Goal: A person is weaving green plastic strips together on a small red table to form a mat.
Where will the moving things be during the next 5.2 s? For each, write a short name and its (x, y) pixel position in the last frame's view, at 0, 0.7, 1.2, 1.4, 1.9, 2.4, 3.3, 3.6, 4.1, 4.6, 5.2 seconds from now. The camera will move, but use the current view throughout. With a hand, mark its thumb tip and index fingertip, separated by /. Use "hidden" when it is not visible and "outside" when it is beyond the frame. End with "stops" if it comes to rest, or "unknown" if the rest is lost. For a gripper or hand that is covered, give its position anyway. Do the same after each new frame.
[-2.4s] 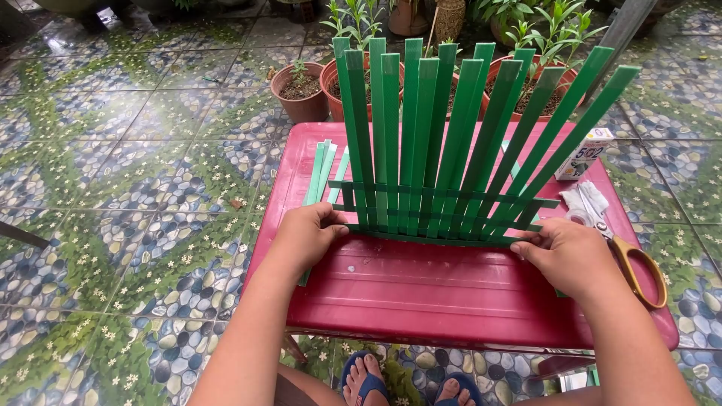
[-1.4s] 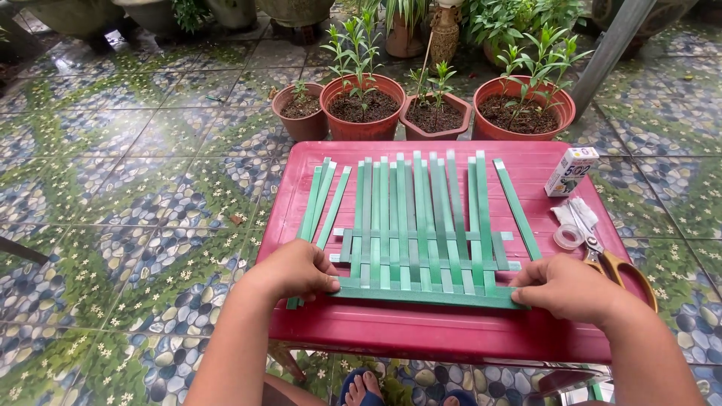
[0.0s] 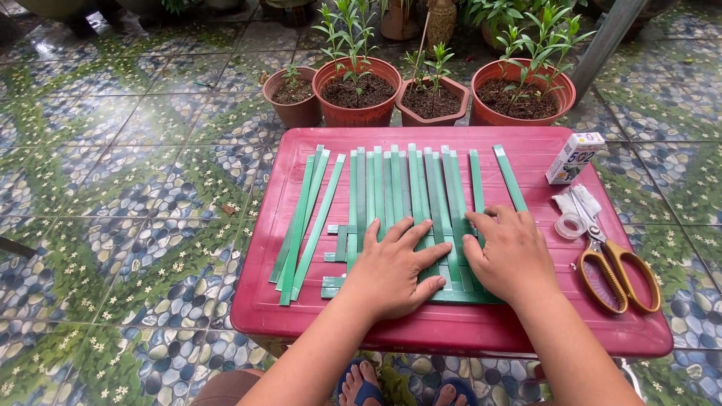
woven green strip mat: (408, 226) (412, 225) (412, 225) (412, 225) (412, 225) (412, 225) (412, 225) (412, 225) (410, 248) (410, 271) (405, 231)
left hand: (443, 279)/(447, 250) (443, 278)/(448, 249) (443, 278)/(447, 247) (443, 277)/(446, 248) (430, 291)/(429, 243) (430, 305)/(427, 285) (449, 356)/(447, 340) (432, 367)/(440, 364) (408, 333)/(430, 352) (412, 341)/(411, 338) (364, 271)/(361, 274)
right hand: (470, 237)/(469, 218) (472, 236)/(471, 216) (481, 229)/(479, 205) (511, 218)/(501, 197) (531, 220)/(518, 199) (518, 219)/(509, 204) (536, 215)/(526, 199) (515, 229)/(499, 213) (491, 247)/(485, 258) (503, 290)/(510, 309) (586, 209)/(563, 219)

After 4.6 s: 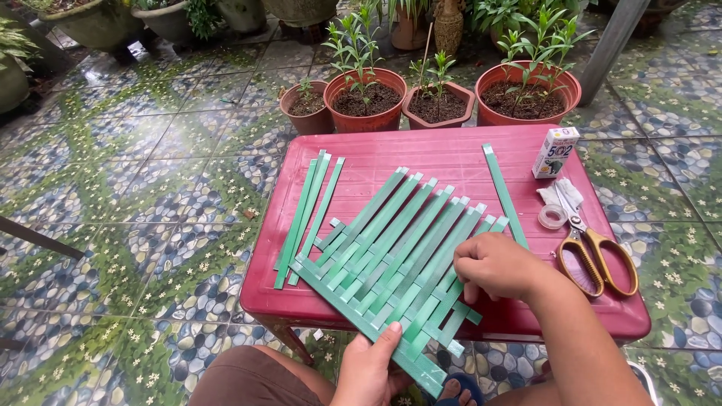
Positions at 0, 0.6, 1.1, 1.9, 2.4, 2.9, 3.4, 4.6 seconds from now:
woven green strip mat: (400, 262) (394, 225) (386, 213) stops
green plastic strip: (296, 223) (296, 223) (296, 223) (296, 223) (279, 219) (281, 220) (278, 215) (274, 207)
left hand: (395, 320)/(398, 319) (351, 257)/(350, 260) (320, 226)/(305, 223) (294, 226)/(280, 216) (295, 242)/(279, 226) (298, 242)/(286, 227) (276, 239)/(287, 235) (294, 230)/(284, 225)
right hand: (471, 271)/(477, 287) (547, 196)/(528, 206) (524, 204)/(512, 208) (516, 237)/(529, 228) (510, 229)/(520, 224) (510, 229)/(518, 224) stops

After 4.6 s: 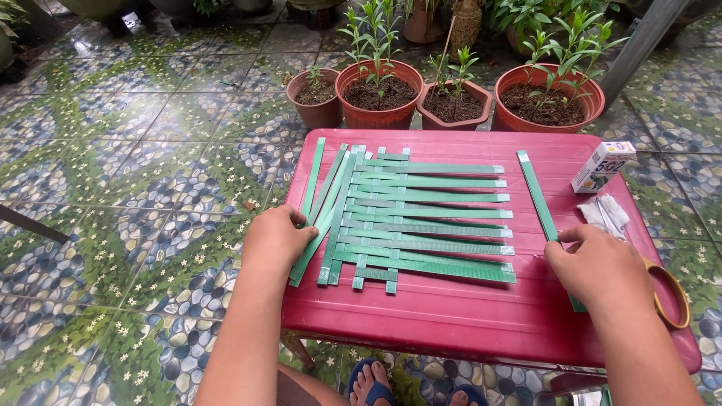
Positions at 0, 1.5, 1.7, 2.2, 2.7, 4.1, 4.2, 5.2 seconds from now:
green plastic strip: (306, 209) (522, 261) (528, 285) (558, 293) (529, 303) (502, 301) (502, 300) (524, 290)
left hand: (314, 230)/(302, 224) (491, 320)/(493, 320) (461, 312)/(464, 309) (476, 341)/(482, 331) (461, 299)/(468, 294) (451, 287)/(466, 286) (447, 281)/(459, 278) (446, 266)/(450, 266)
right hand: (556, 245)/(557, 243) (522, 266)/(501, 268) (537, 279)/(533, 261) (561, 254)/(561, 236) (535, 267)/(529, 273) (517, 269)/(513, 279) (519, 267)/(518, 282) (537, 268)/(531, 277)

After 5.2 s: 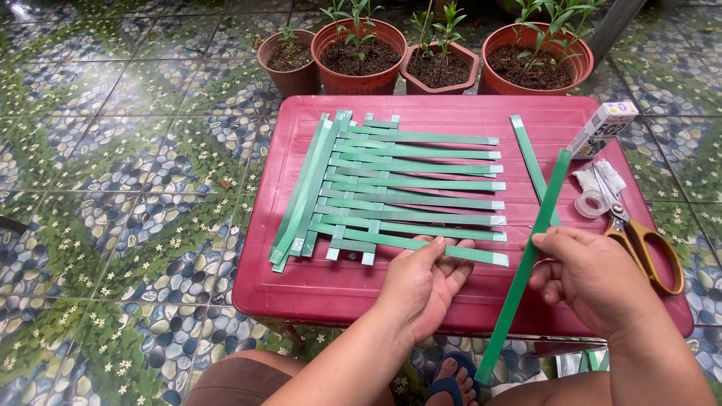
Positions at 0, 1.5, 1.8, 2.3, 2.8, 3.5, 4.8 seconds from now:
green plastic strip: (527, 262) (506, 261) (502, 266) (499, 280) (502, 282) (499, 292) (513, 300)
left hand: (443, 240)/(447, 240) (444, 245)/(445, 243) (444, 245)/(441, 248) (444, 242)/(432, 250) (444, 243)/(437, 249) (446, 240)/(440, 247) (443, 229)/(451, 226)
right hand: (537, 237)/(530, 247) (514, 247)/(517, 236) (514, 239)/(505, 220) (510, 241)/(507, 226) (523, 256)/(519, 192) (512, 267)/(491, 232) (495, 229)/(498, 218)

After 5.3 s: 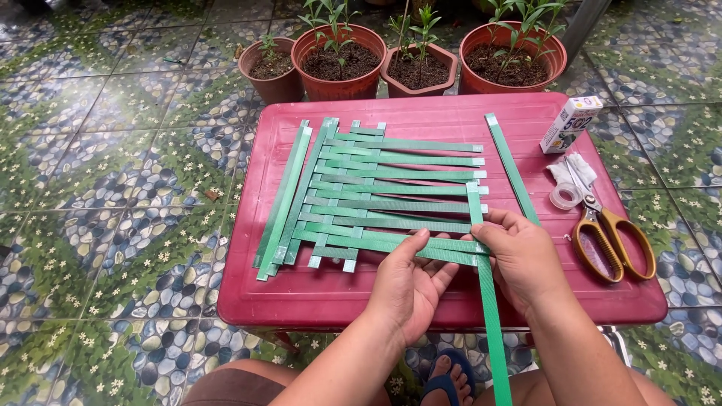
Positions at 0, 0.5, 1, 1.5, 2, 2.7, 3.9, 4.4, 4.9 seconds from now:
green plastic strip: (487, 293) (484, 292) (481, 292) (484, 290) (476, 288) (478, 288) (529, 290) (528, 292) (525, 295)
left hand: (427, 231)/(429, 232) (423, 221)/(443, 215) (427, 226)/(440, 219) (426, 227)/(437, 217) (426, 228)/(439, 220) (417, 222)/(424, 227) (432, 235)/(445, 229) (457, 284)/(461, 304) (440, 245)/(442, 231)
right hand: (472, 226)/(473, 214) (479, 225)/(498, 188) (480, 224)/(492, 186) (486, 223)/(494, 187) (486, 224)/(473, 202) (484, 222)/(472, 200) (489, 230)/(486, 218) (491, 239)/(480, 222) (495, 238)/(477, 222)

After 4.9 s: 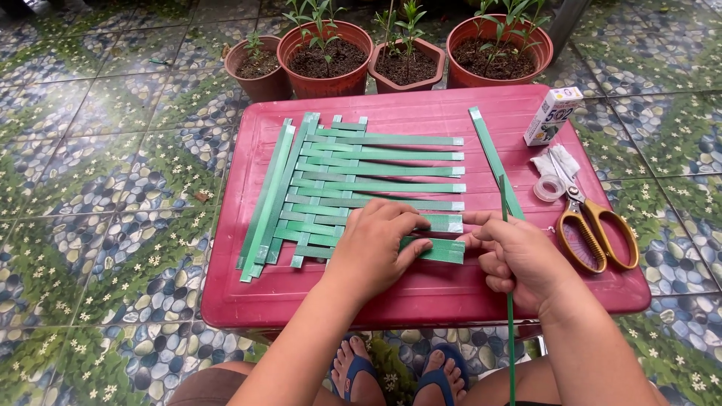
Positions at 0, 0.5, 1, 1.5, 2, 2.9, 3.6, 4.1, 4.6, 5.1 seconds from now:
green plastic strip: (509, 289) (508, 291) (505, 287) (501, 286) (501, 286) (512, 275) (514, 275) (501, 272) (501, 268) (512, 270)
right hand: (478, 233)/(461, 217) (478, 234)/(460, 216) (474, 233)/(456, 218) (471, 233)/(455, 218) (469, 234)/(453, 214) (467, 222)/(460, 215) (476, 213)/(466, 206) (467, 212)/(466, 197) (469, 207)/(465, 193) (476, 210)/(469, 202)

